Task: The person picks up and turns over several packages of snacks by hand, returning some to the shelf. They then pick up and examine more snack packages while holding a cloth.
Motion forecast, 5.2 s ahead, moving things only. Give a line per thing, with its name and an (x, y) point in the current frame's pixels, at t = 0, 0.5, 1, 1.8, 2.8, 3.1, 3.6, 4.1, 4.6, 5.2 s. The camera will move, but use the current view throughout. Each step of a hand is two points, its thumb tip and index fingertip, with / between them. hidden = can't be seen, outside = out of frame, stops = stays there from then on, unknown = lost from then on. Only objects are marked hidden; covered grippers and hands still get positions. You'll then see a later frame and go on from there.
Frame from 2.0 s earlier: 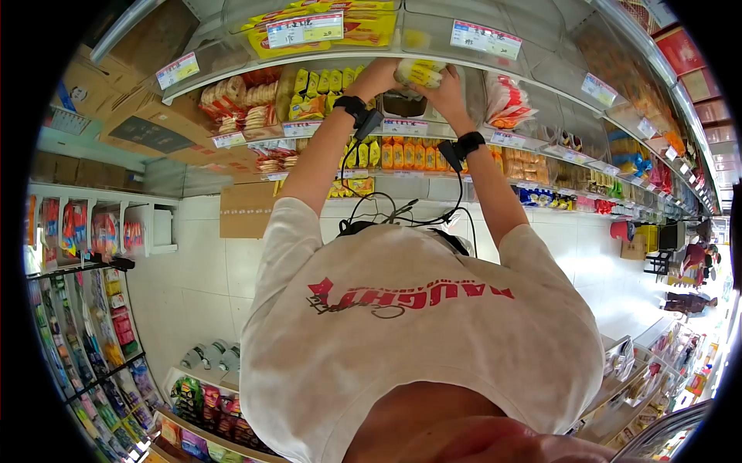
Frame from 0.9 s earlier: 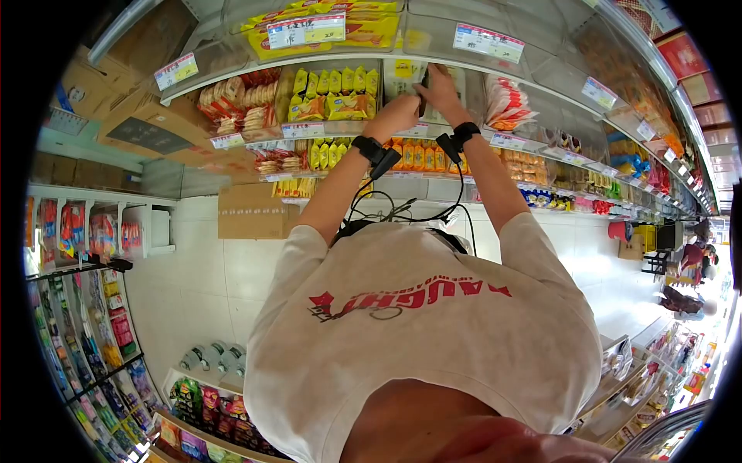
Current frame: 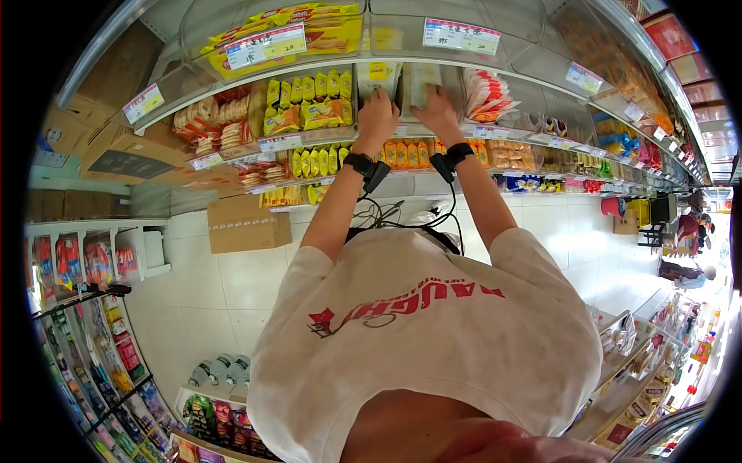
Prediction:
thick stack of white and yellow snack packets: (424, 81) (424, 81) (417, 90) (424, 90) (362, 123) (363, 124) (349, 114) (338, 123) (338, 125) (347, 125)
left hand: (394, 102)/(385, 101) (394, 106)/(391, 109) (396, 107)/(389, 113) (411, 108)/(408, 107) (377, 121)/(381, 114) (373, 118)/(382, 117) (354, 109)/(374, 106) (360, 121)/(353, 112) (363, 123)/(355, 114) (367, 121)/(364, 114)
right hand: (413, 107)/(429, 84) (413, 110)/(431, 88) (427, 104)/(437, 85) (434, 101)/(439, 87) (426, 101)/(432, 93) (443, 100)/(444, 95) (383, 148)/(377, 138) (392, 131)/(386, 125) (415, 100)/(427, 97) (452, 105)/(450, 96)

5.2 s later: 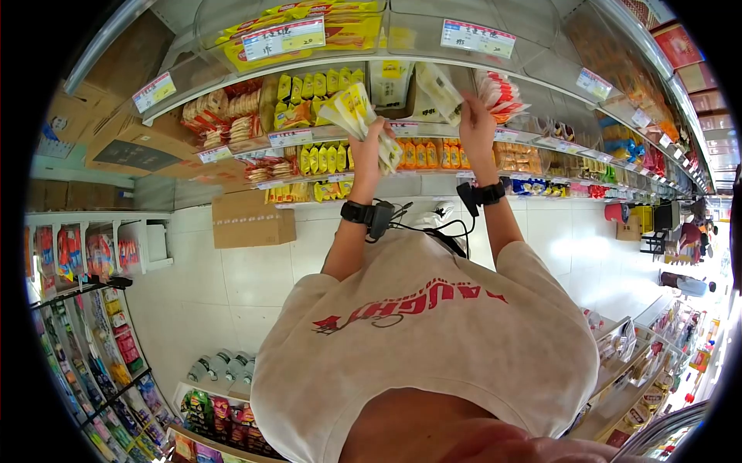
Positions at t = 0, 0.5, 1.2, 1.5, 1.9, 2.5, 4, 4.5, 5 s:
right hand: (465, 106)/(463, 97) (404, 157)/(394, 145) (419, 103)/(429, 97) (445, 102)/(445, 97) (410, 155)/(398, 139) (415, 115)/(432, 89) (423, 117)/(421, 104) (408, 140)/(398, 125) (419, 113)/(434, 85)

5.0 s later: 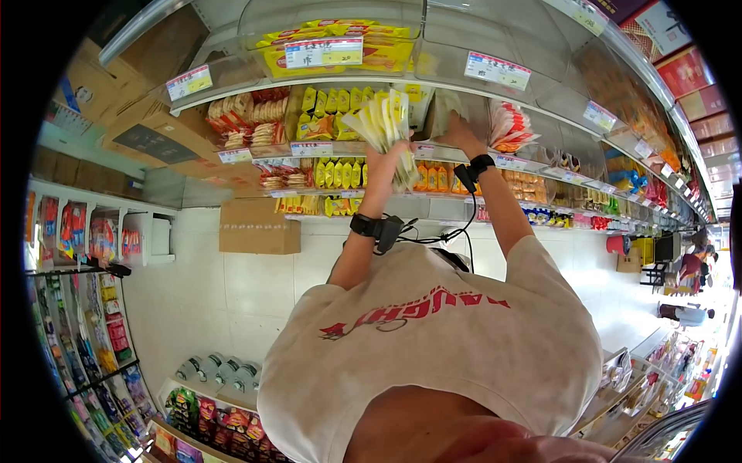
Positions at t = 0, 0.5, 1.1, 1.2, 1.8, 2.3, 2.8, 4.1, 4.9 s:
thick stack of white and yellow snack packets: (386, 131) (387, 134) (390, 135) (391, 133) (393, 133) (390, 132) (393, 130) (380, 139) (436, 142)
left hand: (405, 141)/(402, 127) (405, 145)/(404, 134) (409, 146)/(401, 130) (408, 144)/(400, 128) (412, 143)/(400, 127) (402, 143)/(396, 131) (413, 139)/(404, 131) (395, 148)/(386, 137) (428, 139)/(431, 121)
right hand: (435, 138)/(450, 111) (456, 129)/(457, 118) (487, 132)/(489, 122) (486, 135)/(485, 125) (428, 158)/(430, 143) (404, 158)/(417, 131) (399, 168)/(415, 133) (401, 177)/(411, 157) (431, 137)/(430, 122)

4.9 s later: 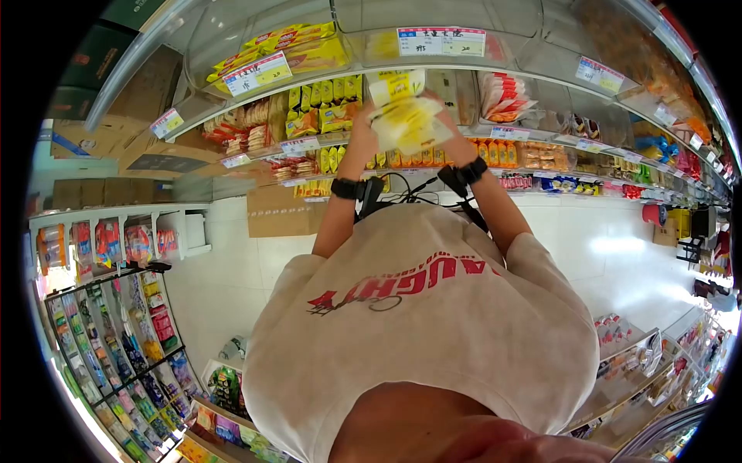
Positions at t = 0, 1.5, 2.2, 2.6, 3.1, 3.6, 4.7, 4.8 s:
thick stack of white and yellow snack packets: (409, 125) (398, 95) (384, 95) (390, 90) (392, 95) (390, 90) stops
left hand: (400, 123)/(401, 103) (388, 95)/(384, 71) (402, 131)/(390, 121) (402, 138)/(388, 117) (400, 142)/(393, 123) (409, 142)/(395, 126) stops
right hand: (403, 121)/(400, 105) (406, 112)/(415, 83) (391, 120)/(387, 79) (396, 112)/(398, 93) (400, 114)/(386, 89) (391, 110)/(403, 76) (402, 94)/(415, 77) (399, 95)/(414, 71)

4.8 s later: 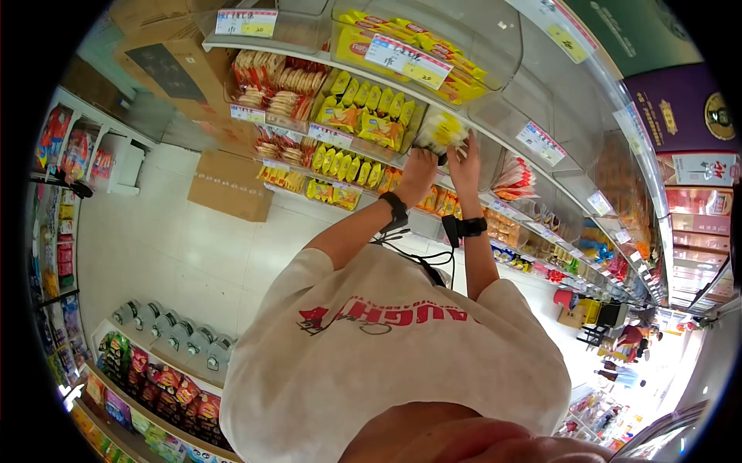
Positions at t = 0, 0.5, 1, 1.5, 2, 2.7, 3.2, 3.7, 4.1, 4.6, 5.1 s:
right hand: (450, 144)/(469, 131) (472, 156)/(474, 148) (450, 159)/(470, 148) (457, 161)/(477, 148) (470, 150)/(486, 145) (456, 154)/(471, 146) (452, 160)/(462, 148) (447, 161)/(456, 145) (446, 157)/(455, 142) (451, 155)/(459, 146) (454, 157)/(456, 146)

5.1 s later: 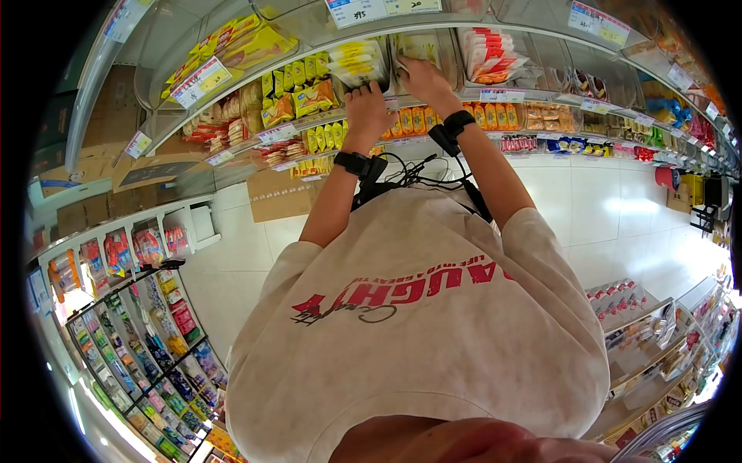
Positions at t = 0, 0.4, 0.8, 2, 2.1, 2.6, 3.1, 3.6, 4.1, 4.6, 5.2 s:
small stack of white and yellow snack packets: (416, 51) (416, 51) (416, 50) (413, 60) (412, 59) (400, 62) (361, 97) (372, 109) (433, 114) (511, 154) (483, 149)
left hand: (394, 114)/(374, 90) (393, 114)/(373, 91) (394, 114)/(373, 91) (394, 114)/(373, 88) (396, 118)/(373, 90) (388, 78)/(382, 67) (372, 93)/(382, 87) (376, 108)/(372, 94) (458, 124)/(442, 102) (501, 173)/(498, 146) (476, 172)/(466, 140)
right hand: (400, 72)/(399, 58) (400, 70)/(400, 55) (401, 71)/(400, 55) (401, 60)/(409, 43) (408, 53)/(412, 40) (422, 69)/(415, 48) (385, 144)/(371, 118) (444, 111)/(436, 105) (468, 119)/(453, 114) (512, 158)/(512, 115) (479, 168)/(469, 155)

